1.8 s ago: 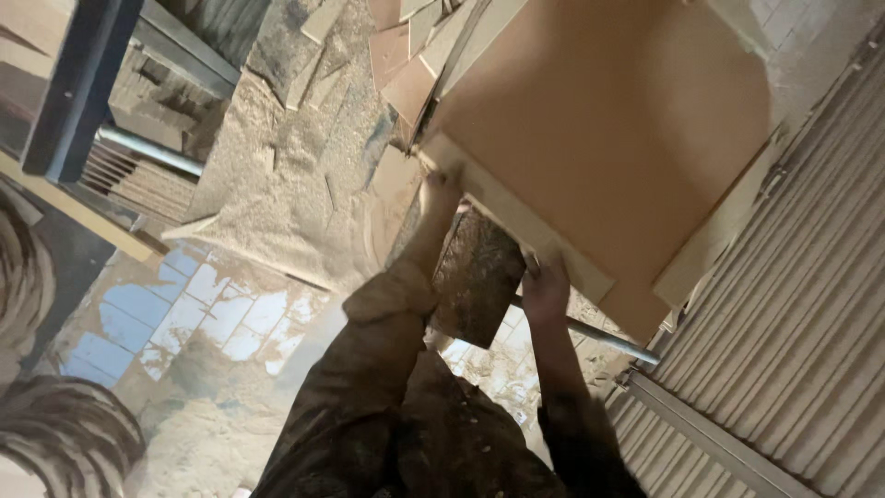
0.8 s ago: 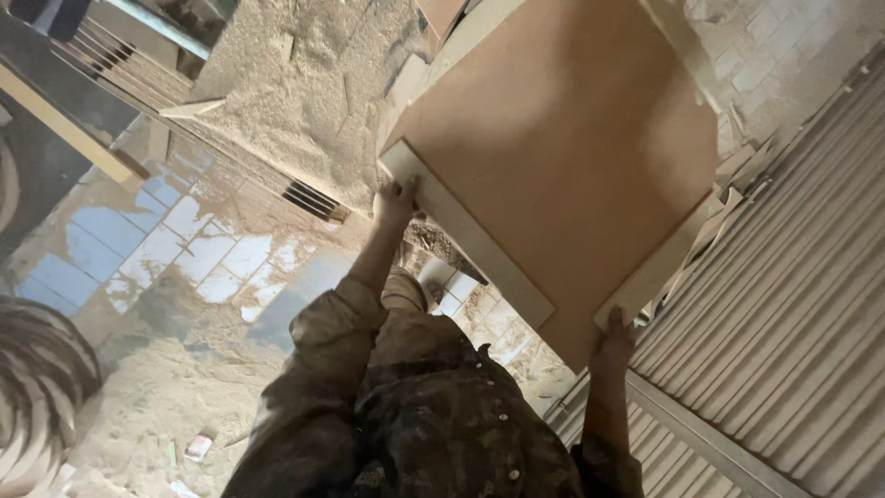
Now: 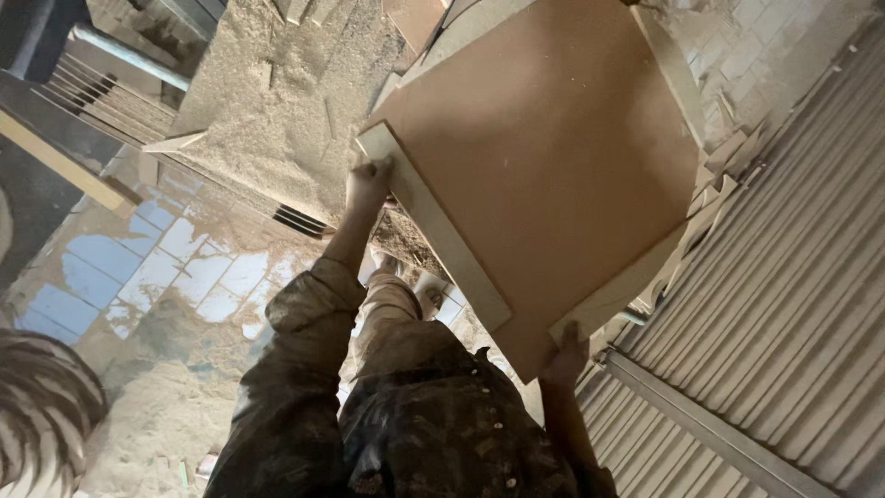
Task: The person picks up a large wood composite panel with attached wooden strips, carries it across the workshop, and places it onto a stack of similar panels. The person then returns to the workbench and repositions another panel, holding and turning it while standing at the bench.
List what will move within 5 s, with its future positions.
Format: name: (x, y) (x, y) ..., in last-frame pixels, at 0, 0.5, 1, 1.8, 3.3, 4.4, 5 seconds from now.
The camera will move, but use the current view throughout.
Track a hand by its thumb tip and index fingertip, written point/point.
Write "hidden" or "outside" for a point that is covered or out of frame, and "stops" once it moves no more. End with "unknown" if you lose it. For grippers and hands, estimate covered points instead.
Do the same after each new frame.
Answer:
brown composite panel with wooden edge strips: (532, 162) (538, 140) (587, 95) (552, 156) (576, 107) (551, 145) (546, 148)
left hand: (389, 156)/(391, 171) (424, 182)/(419, 204) (464, 82)/(444, 96) (413, 150)/(405, 173) (445, 105)/(443, 120) (406, 146)/(402, 159) (396, 158)/(384, 170)
right hand: (573, 326)/(574, 313) (562, 310)/(561, 298) (581, 253)/(580, 245) (582, 300)/(580, 285) (540, 268)/(544, 262) (532, 296)/(523, 285) (510, 291)/(498, 285)

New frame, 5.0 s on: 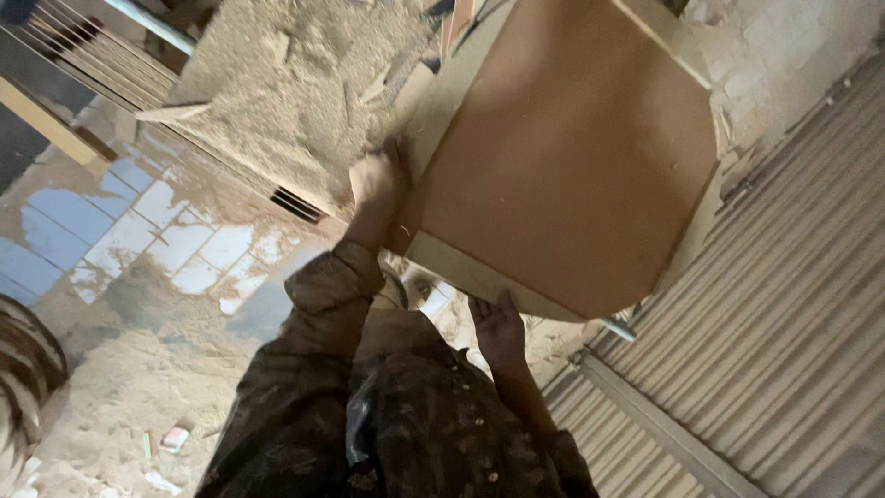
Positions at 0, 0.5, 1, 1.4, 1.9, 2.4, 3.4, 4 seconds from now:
brown composite panel with wooden edge strips: (564, 155) (562, 153) (563, 155) (564, 149) (591, 129) (629, 83) (555, 153) (557, 153)
left hand: (409, 147)/(394, 157) (411, 98)/(402, 92) (414, 245)/(404, 248) (416, 218)/(412, 231) (435, 176)/(425, 194) (476, 110)/(468, 136) (412, 193)/(410, 207) (413, 164)/(405, 181)
right hand: (508, 294)/(496, 286) (486, 275)/(470, 267) (473, 275)/(465, 264) (465, 267)/(460, 253) (479, 231)/(477, 222) (535, 188)/(525, 178) (623, 299)/(600, 289) (606, 303)/(585, 299)

